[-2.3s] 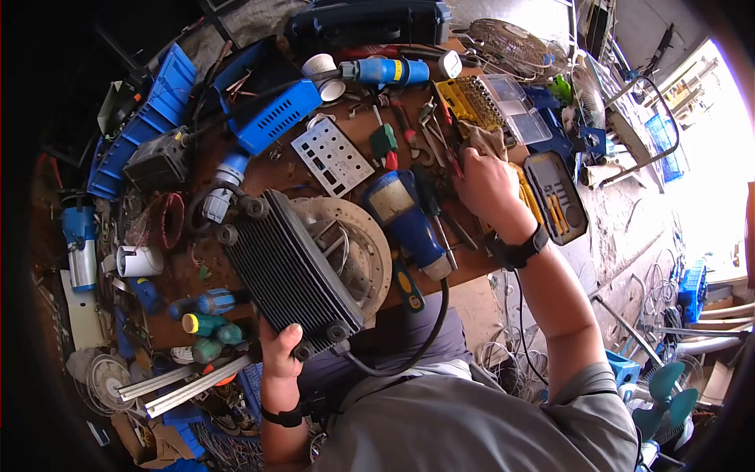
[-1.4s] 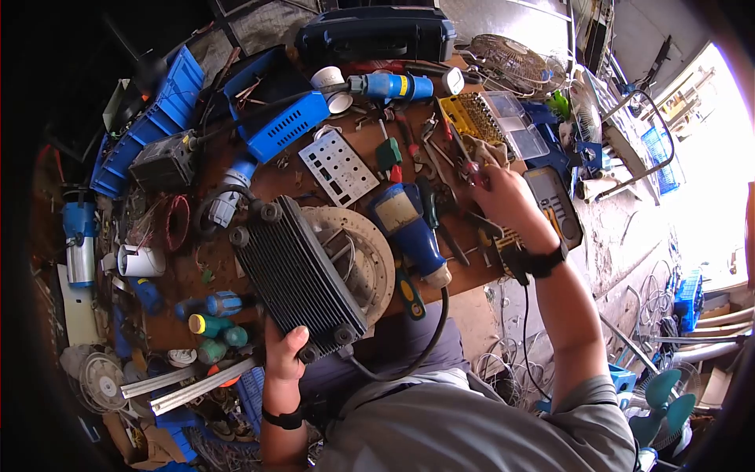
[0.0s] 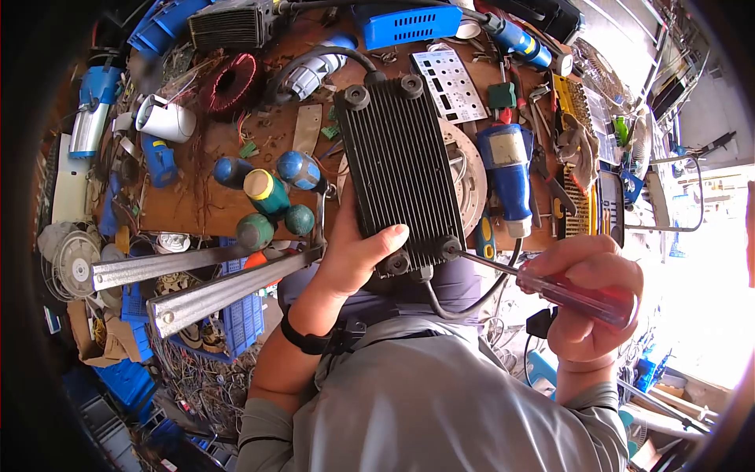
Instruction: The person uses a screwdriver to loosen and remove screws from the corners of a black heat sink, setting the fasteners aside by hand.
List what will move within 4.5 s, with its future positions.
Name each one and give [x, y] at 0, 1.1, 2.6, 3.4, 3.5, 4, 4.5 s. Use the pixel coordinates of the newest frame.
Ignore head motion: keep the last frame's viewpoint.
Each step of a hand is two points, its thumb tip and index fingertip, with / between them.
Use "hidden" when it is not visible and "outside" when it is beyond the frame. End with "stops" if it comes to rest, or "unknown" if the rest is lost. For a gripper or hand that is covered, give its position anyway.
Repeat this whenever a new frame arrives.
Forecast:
red-handled screwdriver: [549, 288] [553, 368] [545, 311] [559, 293] stops
black finned heat sink: [399, 175] [401, 175] [400, 172] [418, 172] stops
left hand: [401, 228]/[379, 168] [404, 224]/[382, 166] [403, 224]/[382, 167] [424, 218]/[399, 163] stops
right hand: [537, 357]/[573, 266] [570, 422]/[554, 320] [555, 338]/[636, 300] [587, 357]/[642, 292] [587, 362]/[635, 297] [587, 350]/[628, 298] [598, 346]/[628, 274]

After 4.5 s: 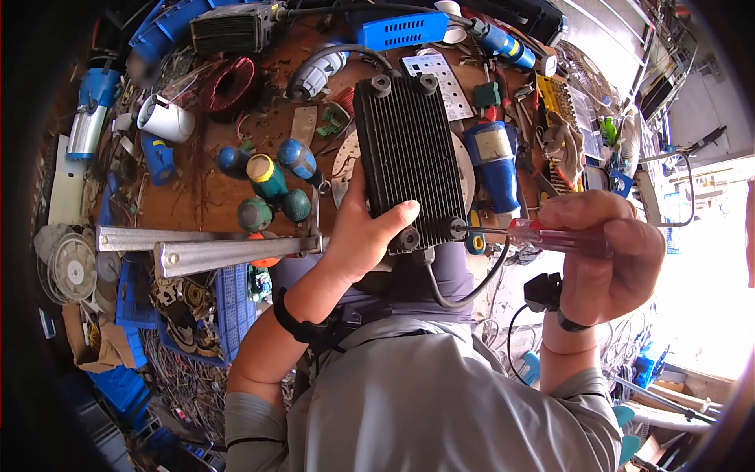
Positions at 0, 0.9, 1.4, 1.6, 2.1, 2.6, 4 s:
red-handled screwdriver: [537, 236] [534, 239] [537, 226] [535, 218] [535, 218] [534, 199] [534, 205]
left hand: [415, 204]/[393, 158] [415, 203]/[393, 156] [413, 201]/[393, 153] [414, 200]/[393, 153] [416, 200]/[396, 156] [415, 190]/[396, 144] [435, 236]/[452, 202]
right hand: [586, 292]/[603, 216] [557, 315]/[618, 236] [575, 304]/[610, 229] [604, 289]/[619, 203] [563, 299]/[618, 203] [592, 221]/[587, 151] [579, 256]/[584, 154]

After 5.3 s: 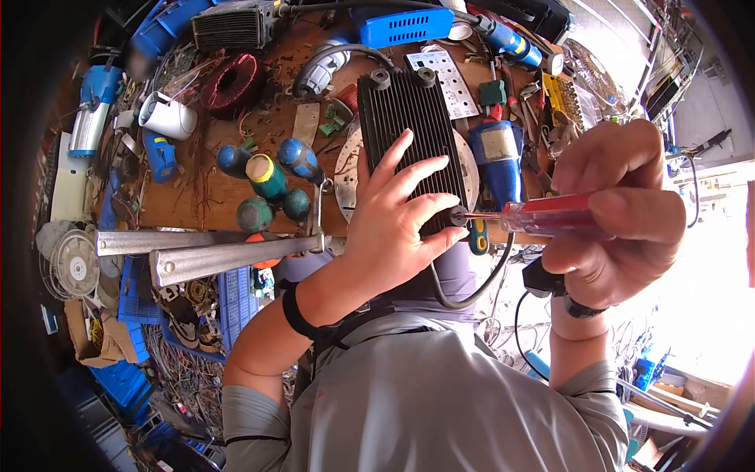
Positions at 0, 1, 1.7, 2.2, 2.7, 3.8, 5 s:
red-handled screwdriver: [538, 216] [540, 201] [534, 203] [540, 195] [537, 198] [554, 184] [549, 179]
right hand: [541, 321]/[597, 200] [601, 245]/[632, 139] [538, 281]/[599, 188] [621, 271]/[608, 141] [570, 244]/[617, 161] [603, 250]/[621, 126] [585, 239]/[612, 130]

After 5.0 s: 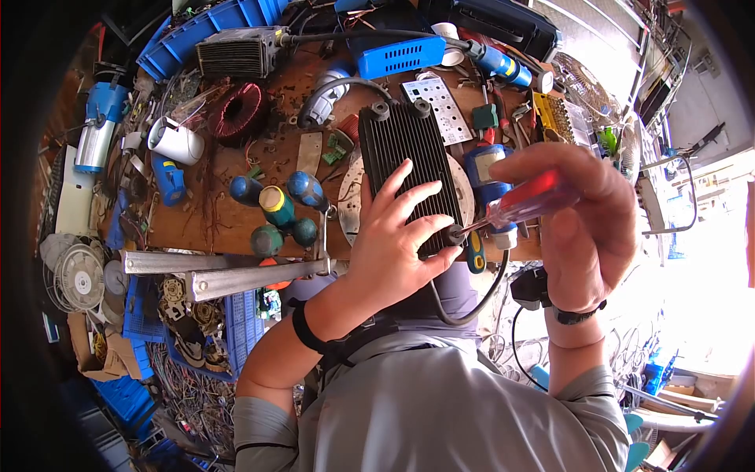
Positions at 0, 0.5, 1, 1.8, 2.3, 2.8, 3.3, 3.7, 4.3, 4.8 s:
red-handled screwdriver: [517, 205] [520, 211] [522, 213] [528, 212] [523, 214] [518, 216] [525, 208] [530, 214] [536, 210] [531, 220]
right hand: [552, 253]/[572, 158] [540, 252]/[573, 151] [519, 262]/[566, 150] [558, 235]/[584, 137] [540, 262]/[573, 169] [512, 282]/[566, 162] [586, 222]/[589, 108] [546, 226]/[570, 105] [581, 262]/[558, 150] [556, 270]/[563, 174]

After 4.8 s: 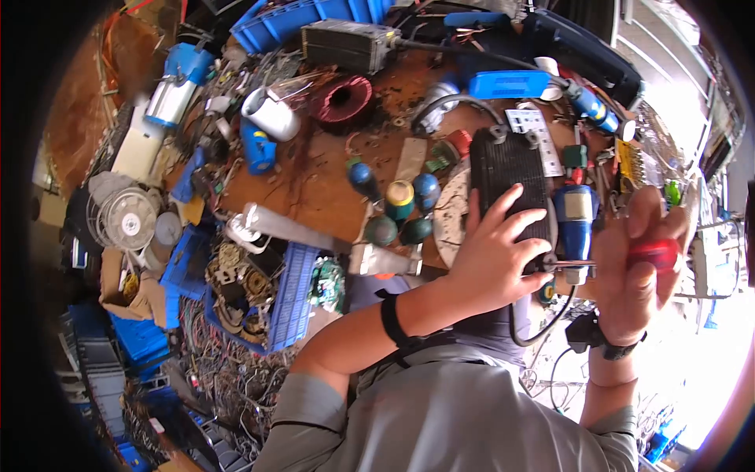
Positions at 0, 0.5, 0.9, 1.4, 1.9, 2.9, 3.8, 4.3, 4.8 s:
red-handled screwdriver: [631, 256] [649, 245] [646, 248] [642, 250] [649, 244] [651, 252] [638, 246] [642, 250] [641, 241]
black finned heat sink: [510, 198] [514, 198] [515, 203] [523, 202] [524, 193] [523, 203] stops
right hand: [647, 293]/[653, 226] [690, 275]/[669, 199] unknown

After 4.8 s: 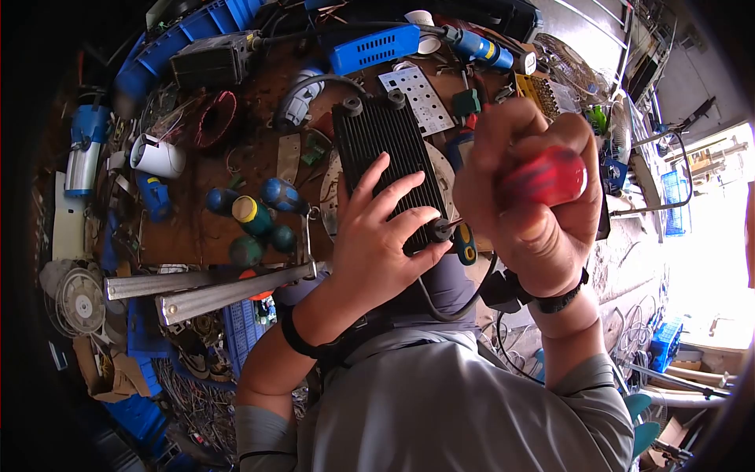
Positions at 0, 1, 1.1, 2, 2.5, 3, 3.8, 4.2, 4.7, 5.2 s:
red-handled screwdriver: [517, 189] [513, 190] [516, 180] [499, 183] [465, 231] [466, 198] [450, 201] [469, 182] [524, 207] [578, 193]
round rubber foot with screw: [440, 229] [439, 227] [438, 228] [437, 232] [437, 231] [431, 207] [408, 194] hidden hidden hidden
left hand: [440, 245]/[430, 218] [440, 243]/[430, 216] [440, 242]/[429, 218] [441, 244]/[432, 216] [444, 250]/[426, 221] [440, 240]/[431, 200] [413, 214]/[402, 181] [424, 222]/[424, 185] [379, 207]/[336, 151] [374, 181]/[340, 143]
right hand: [553, 235]/[524, 126] [616, 222]/[533, 108] [550, 220]/[510, 138] [572, 194]/[481, 73] [430, 258]/[457, 212] [438, 216]/[439, 197] [432, 204]/[431, 195] [441, 210]/[455, 201] [524, 210]/[527, 203] [623, 186]/[594, 157]

